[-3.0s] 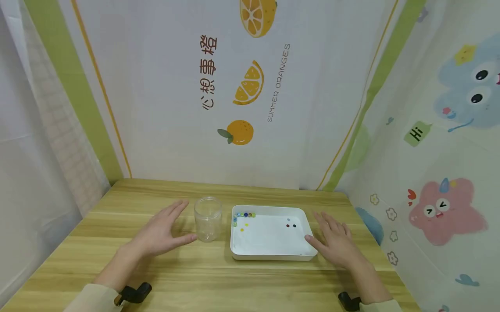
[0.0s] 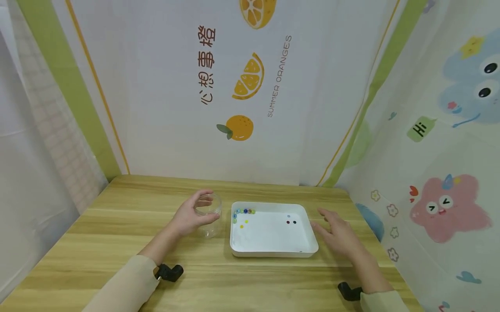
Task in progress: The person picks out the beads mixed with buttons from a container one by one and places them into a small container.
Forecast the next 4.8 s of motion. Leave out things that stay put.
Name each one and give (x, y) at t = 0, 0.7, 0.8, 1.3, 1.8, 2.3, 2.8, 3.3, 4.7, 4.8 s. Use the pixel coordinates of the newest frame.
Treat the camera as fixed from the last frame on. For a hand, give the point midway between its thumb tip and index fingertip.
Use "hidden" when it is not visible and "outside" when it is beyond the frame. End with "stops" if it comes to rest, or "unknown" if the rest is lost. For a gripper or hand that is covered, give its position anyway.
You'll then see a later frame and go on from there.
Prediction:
right hand: (312, 217) (307, 216) (305, 214) (289, 210) (274, 206) (264, 202) (254, 205) (252, 211) (256, 219) (256, 218)

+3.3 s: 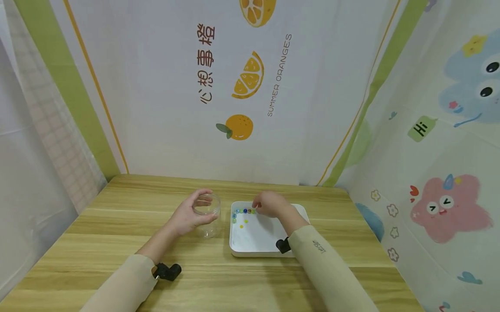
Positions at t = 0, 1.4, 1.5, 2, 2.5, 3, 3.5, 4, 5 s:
yellow glass bead: (253, 211) (257, 215) (258, 215) (263, 214) (265, 213) (263, 206) (263, 203) (258, 201) (247, 203)
right hand: (252, 210) (256, 219) (256, 218) (260, 216) (262, 215) (261, 209) (261, 207) (255, 205) (246, 206)

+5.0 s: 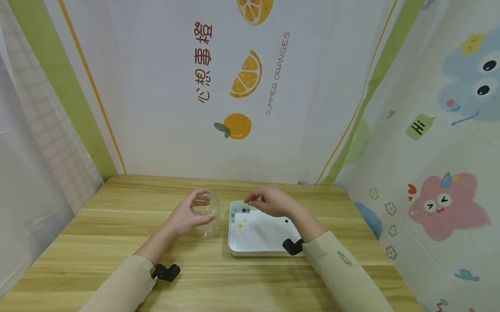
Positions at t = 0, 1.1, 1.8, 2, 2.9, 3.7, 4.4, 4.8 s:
yellow glass bead: (245, 203) (229, 191) (219, 192) (218, 192) (212, 198) (212, 202) (205, 236) (205, 236)
right hand: (244, 205) (227, 193) (217, 194) (216, 195) (210, 200) (212, 204) (211, 205) (219, 199)

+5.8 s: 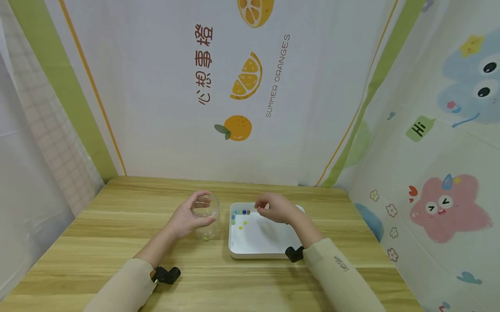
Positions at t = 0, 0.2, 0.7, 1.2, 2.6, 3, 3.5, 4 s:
yellow-green glass bead: (233, 222) (233, 222) (233, 222) (233, 222) (233, 222) (235, 223) (241, 222) (249, 212)
right hand: (253, 210) (256, 211) (255, 209) (247, 210) (231, 228) (233, 227) (241, 223) (247, 216)

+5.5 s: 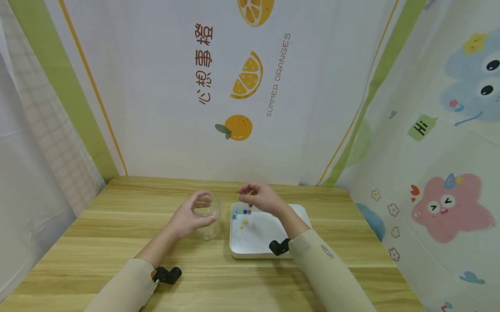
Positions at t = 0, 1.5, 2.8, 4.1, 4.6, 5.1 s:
yellow-green glass bead: (238, 195) (220, 196) (217, 203) hidden hidden hidden
right hand: (234, 197) (216, 199) (214, 204) (249, 206) (256, 208) (255, 208)

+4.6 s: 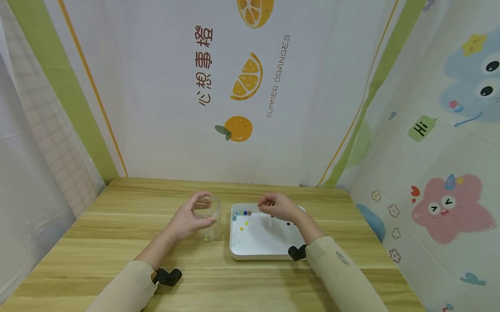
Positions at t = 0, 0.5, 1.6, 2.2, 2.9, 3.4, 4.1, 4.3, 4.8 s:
right hand: (256, 209) (255, 209) (246, 215) (245, 217) (247, 218) (252, 221) (252, 218) (251, 216) (248, 213)

